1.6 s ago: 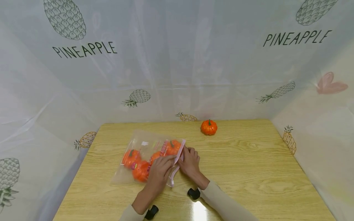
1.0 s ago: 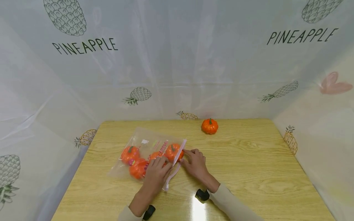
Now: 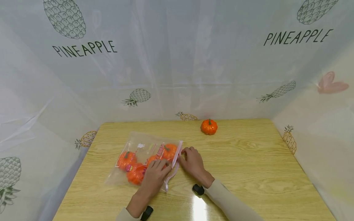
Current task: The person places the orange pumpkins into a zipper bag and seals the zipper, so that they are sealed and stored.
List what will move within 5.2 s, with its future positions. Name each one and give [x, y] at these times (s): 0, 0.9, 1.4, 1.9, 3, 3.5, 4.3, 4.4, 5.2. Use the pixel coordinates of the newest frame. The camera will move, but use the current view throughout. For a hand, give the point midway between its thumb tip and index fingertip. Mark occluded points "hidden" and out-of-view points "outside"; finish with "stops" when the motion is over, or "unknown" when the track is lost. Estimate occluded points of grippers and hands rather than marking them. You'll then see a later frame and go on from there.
small orange pumpkin: [209, 127] [208, 127] [207, 127] [202, 133] [176, 161] [173, 159] stops
right hand: [181, 158] [211, 128] [210, 125] [204, 134] [175, 164] stops

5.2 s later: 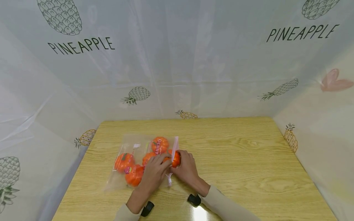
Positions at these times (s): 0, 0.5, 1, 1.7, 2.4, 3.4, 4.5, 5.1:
clear zipper bag with pink seal: [143, 161] [143, 161] [143, 156] [143, 161] [148, 161] [156, 147] stops
small orange pumpkin: [160, 145] [160, 145] [158, 141] [157, 145] [163, 147] [167, 135] stops
small orange pumpkin: [173, 158] [173, 158] [170, 155] [171, 158] [175, 163] [176, 149] stops
left hand: [173, 167] [174, 168] [176, 168] [173, 167] [174, 170] [174, 169] [168, 178] [169, 179]
right hand: [173, 162] [172, 161] [172, 158] [173, 160] [176, 163] [187, 146] [187, 148] [185, 149]

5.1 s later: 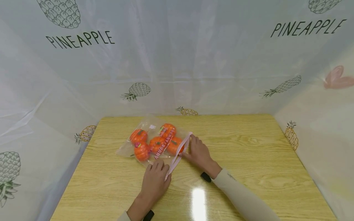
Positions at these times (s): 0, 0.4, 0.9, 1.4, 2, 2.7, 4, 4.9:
left hand: [169, 176] [164, 180] [166, 178] [166, 176] [167, 174] [168, 174] [166, 172] [161, 172]
right hand: [186, 146] [188, 150] [188, 155] [174, 169] [169, 173] [169, 172] [181, 159] [187, 145]

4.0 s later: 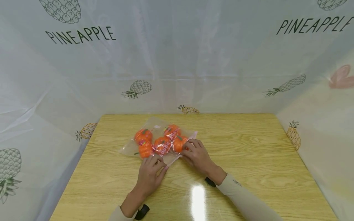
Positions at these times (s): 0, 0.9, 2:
right hand: [182, 158] [189, 144] [200, 131]

